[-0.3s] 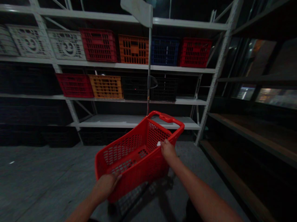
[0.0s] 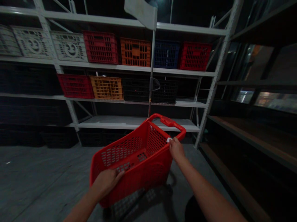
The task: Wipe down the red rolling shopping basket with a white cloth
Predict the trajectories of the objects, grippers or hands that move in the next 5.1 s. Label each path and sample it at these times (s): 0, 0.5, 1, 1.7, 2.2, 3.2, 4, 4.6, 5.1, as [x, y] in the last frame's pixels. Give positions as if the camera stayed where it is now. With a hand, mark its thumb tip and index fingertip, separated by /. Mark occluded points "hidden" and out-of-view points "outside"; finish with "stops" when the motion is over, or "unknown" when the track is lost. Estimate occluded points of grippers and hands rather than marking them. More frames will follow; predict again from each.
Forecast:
red rolling shopping basket: [137, 162] [136, 159] [136, 159] [132, 160] [131, 159] [126, 158] [125, 158] [125, 159] [124, 161]
small white cloth: [169, 141] [170, 139] [169, 143] [171, 146] [160, 153] [164, 133] [173, 142] [174, 149] [158, 129]
left hand: [124, 171]/[117, 180] [145, 157]/[140, 160] [141, 159]/[137, 163] [137, 160]/[132, 166] [135, 160]/[130, 166] [157, 151]/[149, 152] [155, 153]/[148, 152] [154, 154]/[148, 153] [154, 164]/[147, 160]
right hand: [171, 142]/[169, 143] [173, 140]/[171, 142] [172, 148]/[168, 145] [175, 150]/[172, 149] [162, 157]/[158, 156] [166, 132]/[164, 134] [174, 145]/[173, 146] [176, 146]/[174, 145] [159, 128]/[158, 130]

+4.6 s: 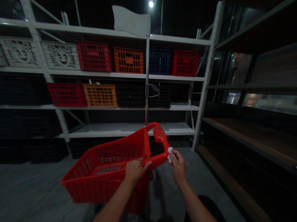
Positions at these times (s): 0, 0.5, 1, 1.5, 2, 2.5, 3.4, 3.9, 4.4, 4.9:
red rolling shopping basket: [120, 169] [119, 171] [123, 169] [123, 167] [125, 167] [128, 158] [133, 155] [129, 158] [127, 158] [125, 160]
small white cloth: [170, 154] [153, 135] [154, 137] [160, 148] [162, 131] [162, 146] [148, 154] [157, 139] [147, 140] [147, 141]
left hand: [150, 161]/[144, 160] [151, 171]/[143, 167] [151, 172]/[143, 171] [150, 170]/[142, 167] [144, 171]/[138, 168] [127, 166]/[129, 156] [139, 156]/[133, 162] [129, 162]/[125, 164] [132, 162]/[122, 168] [126, 162]/[116, 166]
right hand: [171, 151]/[170, 150] [154, 133]/[154, 135] [154, 136]/[154, 136] [164, 148]/[165, 150] [164, 132]/[162, 132] [162, 150]/[162, 150] [151, 155]/[149, 156] [161, 139]/[159, 140] [149, 141]/[147, 142] [150, 144]/[148, 146]

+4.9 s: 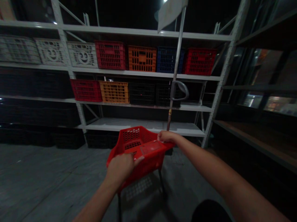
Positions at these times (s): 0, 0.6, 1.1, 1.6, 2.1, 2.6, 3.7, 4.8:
red rolling shopping basket: [138, 155] [140, 155] [140, 155] [141, 153] [140, 155] [137, 153] [135, 153] [148, 149]
small white cloth: [158, 139] [166, 142] [172, 139] [169, 144] [166, 144] [169, 144] hidden [160, 157]
left hand: [140, 157]/[130, 159] [139, 156]/[129, 158] [135, 156]/[127, 159] [136, 155]/[128, 158] [133, 156]/[125, 158] [120, 156]/[117, 150] [151, 156]/[146, 145] [146, 151]/[146, 152]
right hand: [161, 142]/[159, 144] [168, 141]/[165, 142] [174, 139]/[172, 139] [170, 147]/[168, 140] [169, 146]/[165, 142] [168, 144]/[166, 147] [149, 148]/[150, 150] [161, 159]/[161, 156]

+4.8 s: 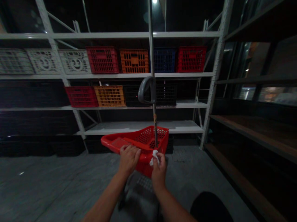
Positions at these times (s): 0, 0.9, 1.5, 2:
red rolling shopping basket: [143, 149] [143, 156] stops
small white cloth: [155, 156] [150, 153] [145, 157] [138, 162]
left hand: [140, 150]/[141, 152] [128, 151]/[129, 150] [135, 160]/[129, 164] [127, 163]/[121, 165]
right hand: [156, 157]/[156, 154] [152, 153]/[146, 151] [148, 157]/[143, 154] [143, 162]/[136, 159]

